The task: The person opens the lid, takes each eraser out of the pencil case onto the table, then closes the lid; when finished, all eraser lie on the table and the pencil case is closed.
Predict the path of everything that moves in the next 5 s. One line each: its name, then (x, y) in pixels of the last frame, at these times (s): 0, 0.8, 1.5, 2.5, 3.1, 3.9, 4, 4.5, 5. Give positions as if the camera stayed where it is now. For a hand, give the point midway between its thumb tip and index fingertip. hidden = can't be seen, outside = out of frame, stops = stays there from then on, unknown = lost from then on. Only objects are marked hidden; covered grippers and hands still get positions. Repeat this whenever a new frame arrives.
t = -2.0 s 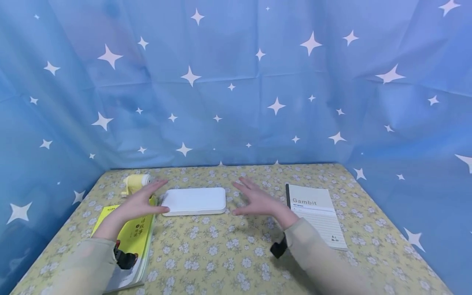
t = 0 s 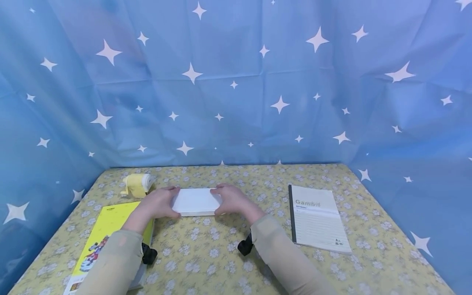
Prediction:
white hinged pencil case: (195, 202) (197, 201) (195, 199) (196, 190) stops
left hand: (186, 201) (186, 201) (180, 184) (177, 187) (179, 191) (178, 194) stops
right hand: (218, 202) (218, 202) (220, 185) (229, 174) (231, 178) stops

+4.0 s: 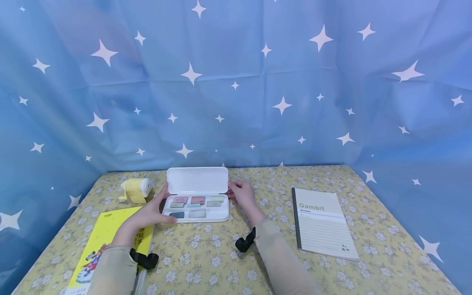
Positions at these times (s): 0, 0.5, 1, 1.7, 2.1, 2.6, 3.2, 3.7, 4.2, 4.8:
right hand: (234, 183) (235, 183) (233, 181) (225, 195) (225, 196) (221, 200) stops

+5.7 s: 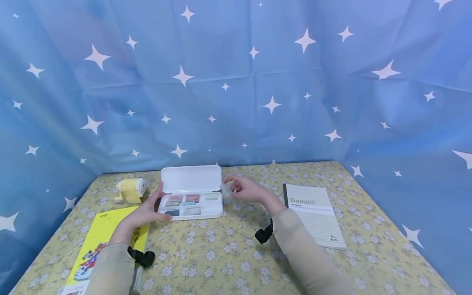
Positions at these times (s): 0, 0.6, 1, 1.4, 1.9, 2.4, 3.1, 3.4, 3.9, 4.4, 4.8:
gray eraser: (226, 191) (235, 188) (237, 190) (238, 195) stops
right hand: (231, 189) (241, 189) (242, 193) (243, 196) (244, 197) (243, 198) (244, 193) (238, 188) (222, 191) (218, 195) (217, 196)

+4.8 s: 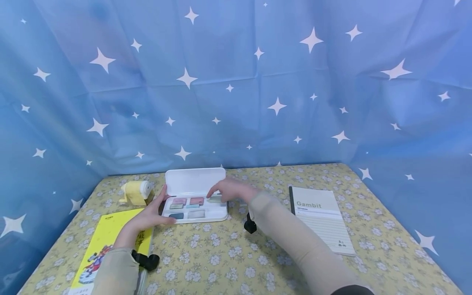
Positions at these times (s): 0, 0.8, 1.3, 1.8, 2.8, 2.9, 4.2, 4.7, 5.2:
pale green eraser: (215, 200) (214, 200) (218, 197) (229, 198) (250, 189) (251, 190) (255, 198) stops
right hand: (221, 198) (219, 201) (222, 197) (233, 199) (255, 190) (256, 190) (259, 198) stops

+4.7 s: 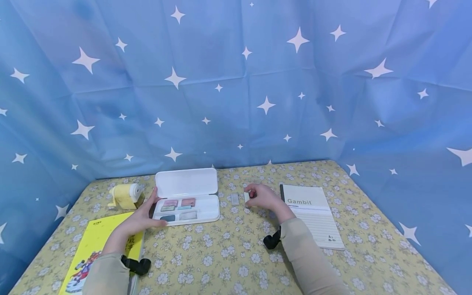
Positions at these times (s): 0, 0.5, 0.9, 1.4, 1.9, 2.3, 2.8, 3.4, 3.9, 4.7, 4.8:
right hand: (250, 198) (249, 198) (250, 196) (246, 188) (220, 196) (205, 196) (195, 200) (193, 203) stops

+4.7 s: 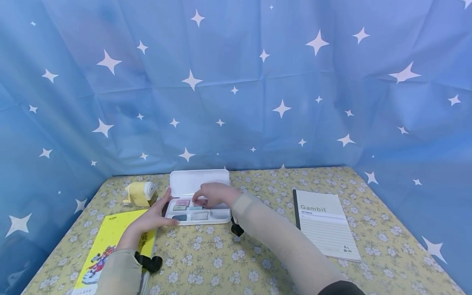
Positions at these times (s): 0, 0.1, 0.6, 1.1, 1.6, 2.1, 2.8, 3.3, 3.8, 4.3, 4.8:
pink eraser: (201, 202) (201, 202) (203, 200) (209, 200) (221, 198) (239, 196) (260, 192) (269, 193) (272, 198) stops
right hand: (204, 206) (204, 206) (206, 201) (210, 200) (224, 197) (243, 196) (265, 193) (273, 194) (276, 198) (275, 200) (274, 202)

